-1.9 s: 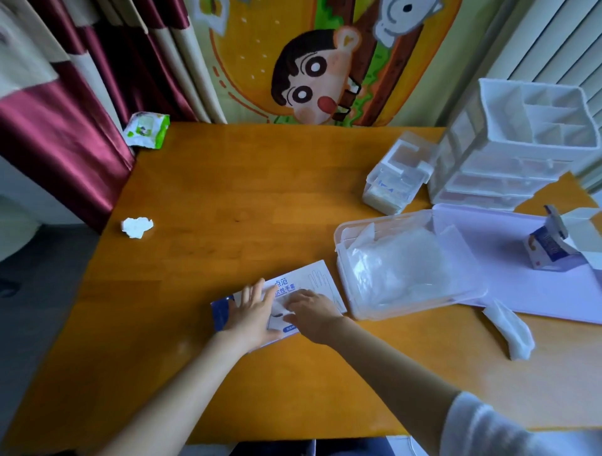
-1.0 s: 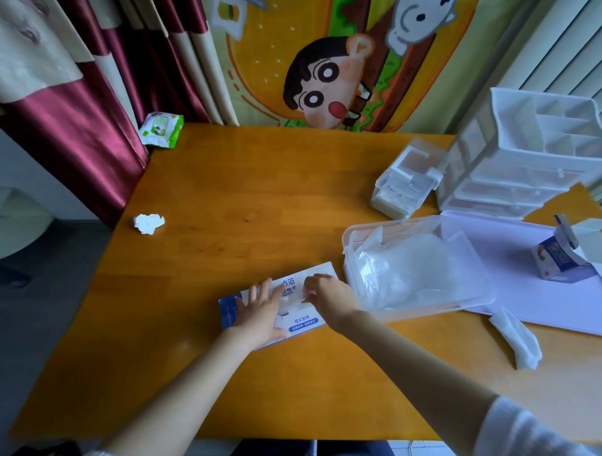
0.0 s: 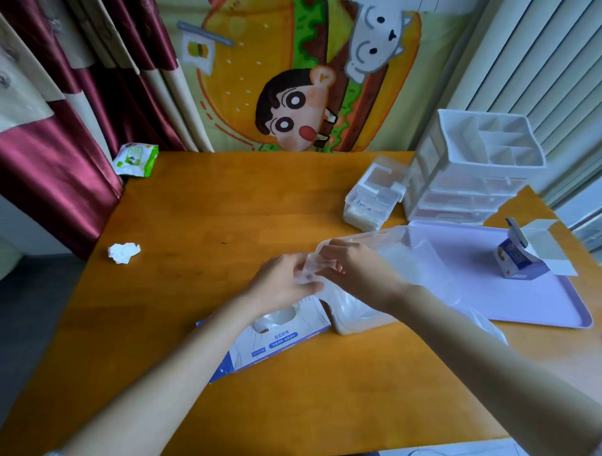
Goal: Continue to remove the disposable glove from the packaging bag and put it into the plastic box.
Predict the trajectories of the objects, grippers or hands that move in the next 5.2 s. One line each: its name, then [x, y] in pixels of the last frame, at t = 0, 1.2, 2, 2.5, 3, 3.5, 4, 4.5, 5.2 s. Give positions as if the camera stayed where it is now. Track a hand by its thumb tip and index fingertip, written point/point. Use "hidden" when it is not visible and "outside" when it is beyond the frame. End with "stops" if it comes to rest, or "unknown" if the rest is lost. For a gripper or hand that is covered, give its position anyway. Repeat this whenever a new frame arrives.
blue and white glove package: [265, 334] [265, 334] [265, 334] [265, 334] [265, 334] [265, 334] [265, 334] [264, 320] [272, 326]
clear disposable glove: [315, 273] [371, 290] [398, 219] [376, 274] [374, 283] [371, 286] [375, 281] stops
left hand: [322, 280]/[321, 262] [372, 281]/[377, 245] [353, 222]/[366, 223] [338, 276]/[348, 284] [354, 290]/[356, 270] [339, 316]/[352, 281] [350, 287]/[352, 275] [274, 323]/[269, 298] [275, 344]/[276, 307]
right hand: [316, 265]/[319, 263] [365, 270]/[364, 273] [435, 217]/[430, 216] [396, 289]/[374, 274] [377, 279]/[370, 259] [389, 288]/[376, 261] [389, 278]/[388, 268] [300, 328]/[279, 310] [287, 328]/[284, 335]

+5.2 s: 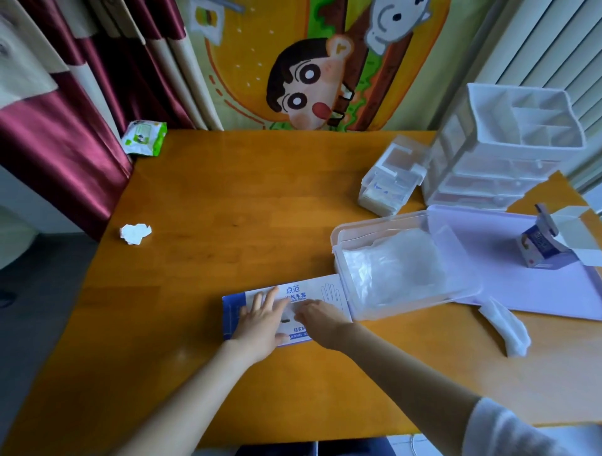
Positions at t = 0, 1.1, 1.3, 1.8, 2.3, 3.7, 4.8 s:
clear disposable glove: hidden [318, 270] [320, 264] [325, 283] [329, 278] [358, 259] [360, 300]
left hand: [288, 329]/[290, 291] [291, 329]/[289, 286] [284, 293]/[285, 269] [337, 219]/[351, 208] [341, 256]/[340, 234] [358, 239]/[357, 237] [380, 266]/[368, 247]
right hand: [301, 313]/[297, 320] [366, 237]/[352, 228] [374, 224]/[364, 219] [367, 234]/[357, 231] [358, 230]/[370, 208] [366, 246]/[360, 249] [379, 268]/[382, 268]

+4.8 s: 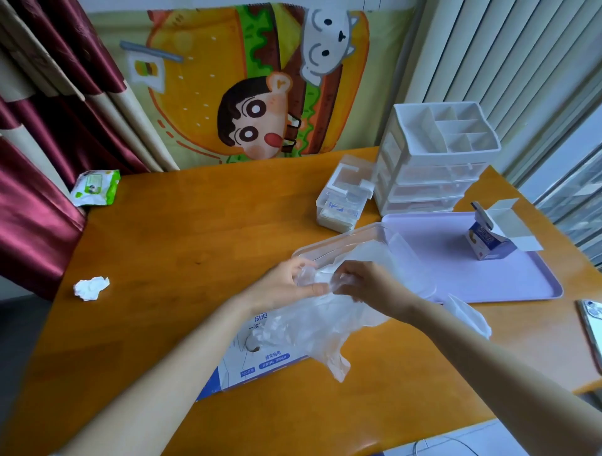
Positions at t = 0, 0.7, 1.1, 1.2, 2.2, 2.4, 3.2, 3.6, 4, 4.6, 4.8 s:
clear disposable glove: [318, 322] [383, 231] [363, 257] [355, 265] [351, 287] [352, 287] [359, 281] [359, 281] hidden hidden hidden
clear disposable glove: hidden hidden hidden hidden hidden hidden hidden [261, 340] [265, 334] [263, 337] [272, 329]
left hand: [331, 285]/[322, 267] [361, 206]/[356, 213] [348, 295]/[343, 295] [338, 303]/[335, 299] [322, 316]/[331, 282] [321, 317]/[331, 283] [259, 320]/[262, 303] [265, 351]/[257, 321] [260, 339]/[256, 322] [268, 339]/[266, 331] [268, 340]/[263, 328]
right hand: [334, 286]/[337, 286] [410, 205]/[401, 202] [384, 269]/[367, 275] [381, 277]/[360, 282] [375, 288]/[360, 258] [373, 290]/[360, 262] [286, 333]/[271, 315] [271, 334]/[271, 325] [279, 321]/[280, 324] [273, 322]/[272, 325] [282, 304]/[283, 308]

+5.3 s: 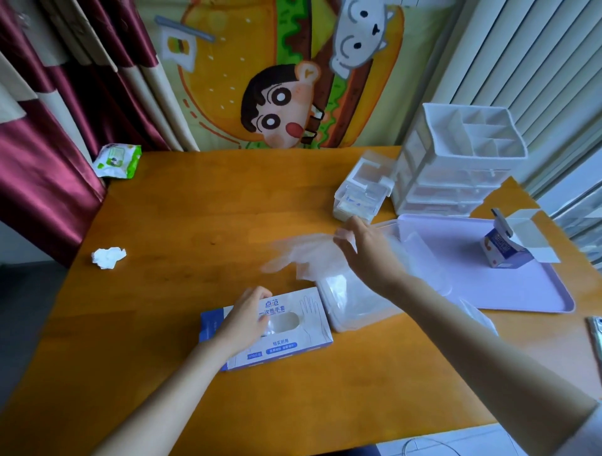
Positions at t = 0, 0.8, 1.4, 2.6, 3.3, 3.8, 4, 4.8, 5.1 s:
clear disposable glove: [306, 256] [326, 280] [326, 280] [350, 285] [317, 260] [318, 259] [338, 267] [375, 248] [367, 263]
left hand: [269, 311]/[274, 296] [324, 273]/[318, 284] [296, 266]/[308, 275] [339, 275]/[322, 235] [308, 233]/[321, 241] [309, 228]/[322, 241] [309, 229]/[317, 236] [327, 249]/[349, 236] [367, 301]/[358, 281]
right hand: [335, 235]/[340, 236] [349, 225]/[359, 221] [335, 264]/[336, 268] [350, 262]/[349, 265] [333, 258]/[335, 253] [335, 248]/[340, 256] [368, 233]/[360, 241] [382, 274]/[380, 271] [373, 284]/[367, 282]

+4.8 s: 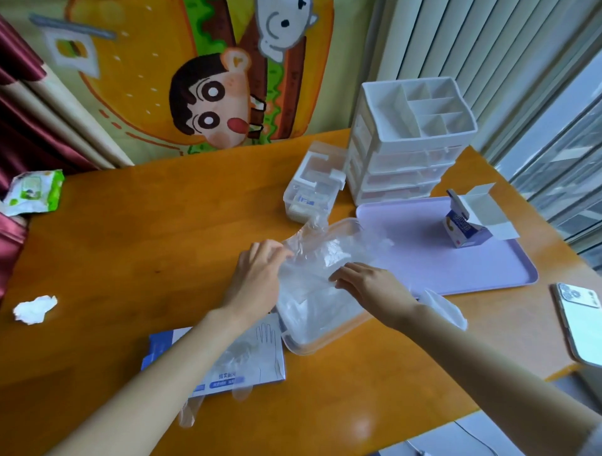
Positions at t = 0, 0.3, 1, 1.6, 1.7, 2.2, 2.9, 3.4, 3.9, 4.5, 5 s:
blue and white glove package: [216, 357] [216, 357] [216, 357] [216, 357] [216, 357] [206, 364] stops
clear disposable glove: [325, 259] [321, 273] [315, 290] [324, 279] [324, 279] [324, 279] hidden hidden hidden hidden hidden
clear disposable glove: [224, 371] [224, 371] [224, 371] [224, 371] [224, 371] [218, 365] [233, 319] [254, 309] [256, 328] [281, 287] [315, 220]
left hand: [270, 270]/[293, 251] [324, 315]/[315, 292] [282, 314]/[294, 279] [282, 277]/[287, 258] [245, 292]/[252, 274] [217, 378]/[213, 335] [211, 361]/[207, 322] [251, 305]/[251, 317] [230, 294]/[248, 303] [274, 276]/[260, 220] [285, 208]/[283, 205]
right hand: [335, 286]/[332, 283] [327, 298]/[323, 295] [340, 297]/[318, 267] [300, 281]/[294, 270] [276, 309]/[268, 300] [233, 362]/[233, 318] [270, 276]/[273, 282] [264, 268]/[266, 280] [272, 293]/[278, 279] [286, 267]/[290, 263] [345, 191]/[349, 192]

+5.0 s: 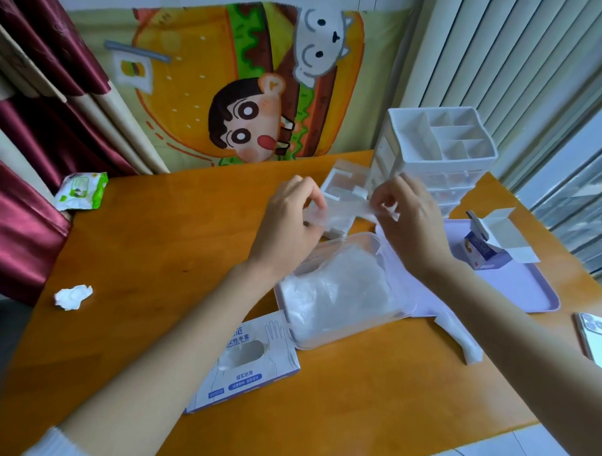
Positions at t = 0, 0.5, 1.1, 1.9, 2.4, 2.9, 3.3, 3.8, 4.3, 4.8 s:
clear disposable glove: [346, 226] [328, 274] [333, 294] [333, 293] [337, 291] [337, 291] hidden hidden hidden hidden
clear disposable glove: hidden hidden hidden hidden hidden hidden [240, 352] [238, 352] [245, 332] [248, 324]
left hand: [319, 213]/[319, 210] [294, 292]/[306, 292] [307, 297]/[316, 276] [320, 286]/[329, 271] [235, 363]/[231, 327] [235, 382]/[229, 331] [235, 380]/[230, 328] [233, 382]/[229, 329] [235, 367]/[231, 322] [249, 360]/[244, 337]
right hand: [374, 202]/[378, 203] [343, 292]/[334, 298] [334, 293]/[327, 278] [339, 278]/[335, 268] [259, 358]/[239, 345] [243, 364]/[237, 362] [240, 356]/[243, 334] [254, 334]/[255, 335] [263, 306]/[262, 309] [273, 307]/[265, 310]

